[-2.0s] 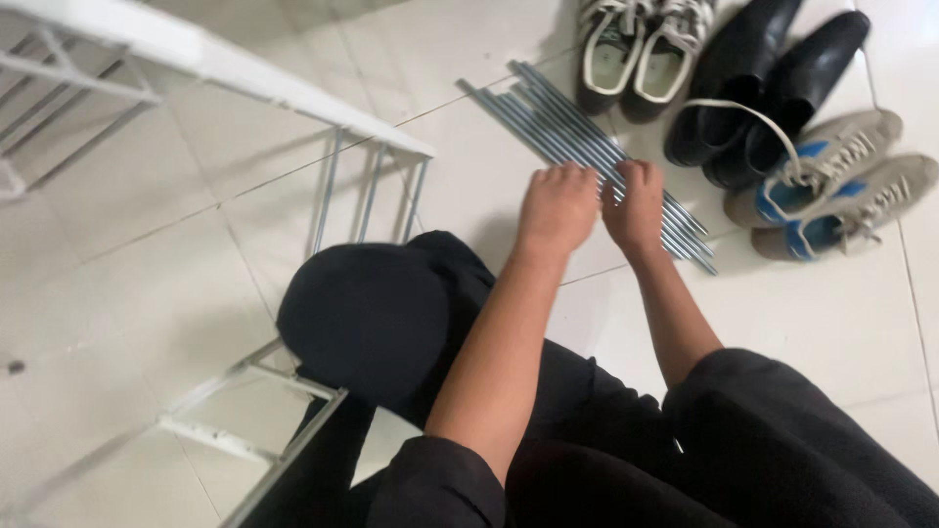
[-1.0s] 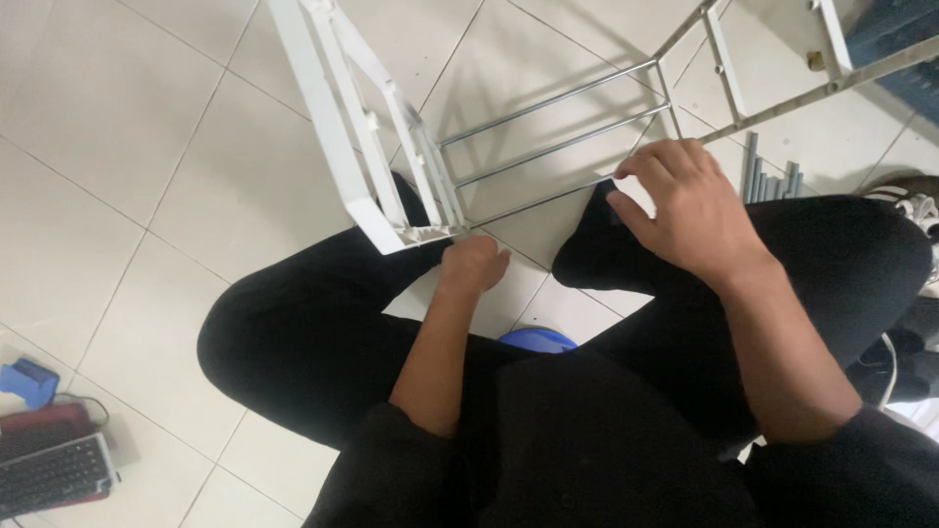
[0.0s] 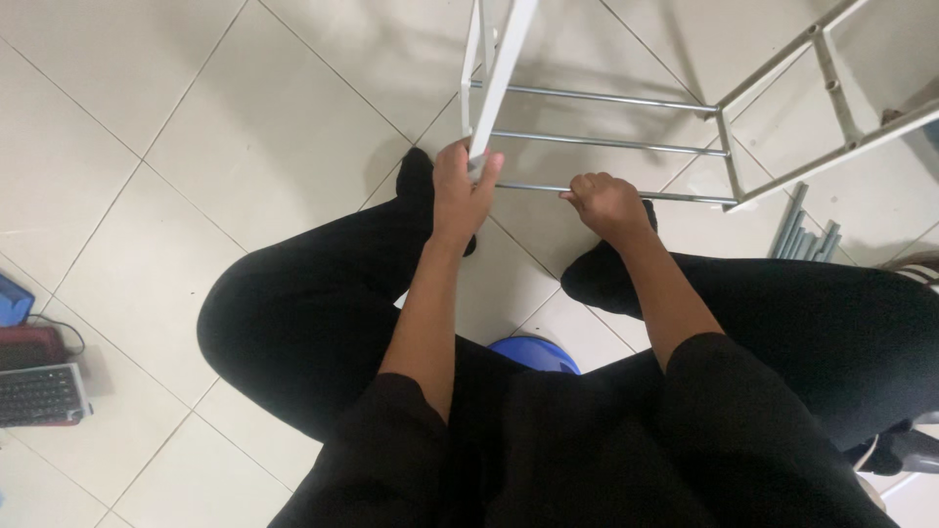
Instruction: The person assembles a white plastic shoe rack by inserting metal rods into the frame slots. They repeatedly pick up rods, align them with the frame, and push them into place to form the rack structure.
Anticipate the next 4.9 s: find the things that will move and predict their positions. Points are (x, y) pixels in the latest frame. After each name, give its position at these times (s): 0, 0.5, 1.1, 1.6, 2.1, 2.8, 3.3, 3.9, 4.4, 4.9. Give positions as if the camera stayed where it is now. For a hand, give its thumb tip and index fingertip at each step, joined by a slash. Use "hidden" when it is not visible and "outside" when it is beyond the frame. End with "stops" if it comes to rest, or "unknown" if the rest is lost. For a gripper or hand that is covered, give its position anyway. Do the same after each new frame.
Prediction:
white plastic shoe rack frame: (605, 135) (601, 148) (614, 150) (648, 165) (626, 173) (637, 172) (631, 171) (628, 170) (630, 169) (606, 169)
silver metal rod: (609, 192) (627, 170) (637, 186) (672, 202) (643, 213) (654, 210) (652, 208) (650, 203) (647, 202) (603, 191)
left hand: (497, 156)/(478, 143) (471, 142)/(479, 160) (509, 144)/(492, 154) (515, 154)/(507, 160) (516, 145)/(511, 152) (514, 152)/(511, 156) (515, 174)/(515, 167) (504, 158)/(504, 169) (513, 154)/(496, 136) (514, 193)/(489, 175)
right hand: (563, 199)/(581, 197) (569, 188)/(577, 174) (510, 197)/(516, 189) (504, 199)/(519, 216) (505, 206)/(516, 198) (501, 211)/(506, 216) (511, 220)/(514, 225) (507, 222)/(530, 210) (523, 214)/(525, 188) (739, 176)/(794, 150)

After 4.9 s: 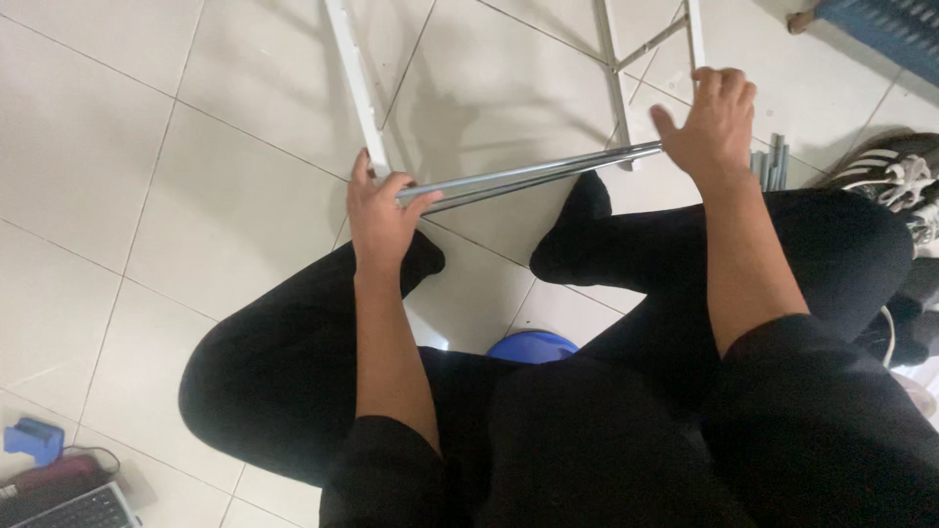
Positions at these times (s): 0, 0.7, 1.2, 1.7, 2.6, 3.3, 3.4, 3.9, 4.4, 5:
white plastic shoe rack frame: (521, 147) (467, 149) (446, 143) (424, 143) (418, 145) (419, 134) (420, 129) (445, 118) stops
silver metal rod: (543, 166) (485, 164) (455, 167) (431, 178) (430, 200) (413, 219) (411, 216) (540, 159) outside outside
left hand: (439, 194)/(410, 184) (529, 184)/(527, 145) (574, 152)/(573, 149) (558, 159)/(549, 159) (560, 165)/(547, 164) (522, 181)/(517, 163) (524, 179)/(518, 160) (531, 151)/(509, 146) (738, 157)/(705, 145) (923, 276)/(912, 273)
right hand: (655, 117)/(700, 77) (629, 116)/(642, 127) (598, 124)/(601, 139) (577, 131)/(580, 145) (573, 136)/(571, 147) (580, 125)/(586, 100) (580, 139)/(581, 106) (674, 113)/(671, 104) outside (892, 339)/(910, 343)

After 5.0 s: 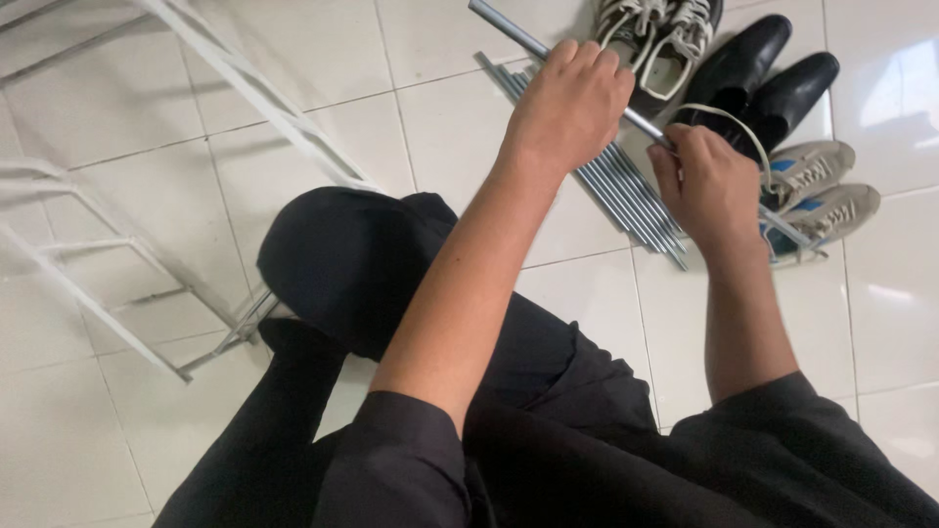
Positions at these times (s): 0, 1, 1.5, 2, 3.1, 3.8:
white plastic shoe rack frame: (242, 249) (242, 249) (242, 249) (242, 249) (260, 243) (298, 217)
silver metal rod: (650, 129) (618, 148) (611, 147) (611, 147) hidden hidden
left hand: (612, 88)/(606, 91) (527, 187)/(528, 176) (528, 187)/(529, 177) (559, 136)/(554, 118) (311, 312)/(295, 315) (290, 336)/(260, 349)
right hand: (654, 148)/(671, 140) (603, 184)/(615, 179) (596, 177)/(606, 166) (554, 117)/(560, 96) (318, 254)/(316, 229) (341, 238)/(326, 222)

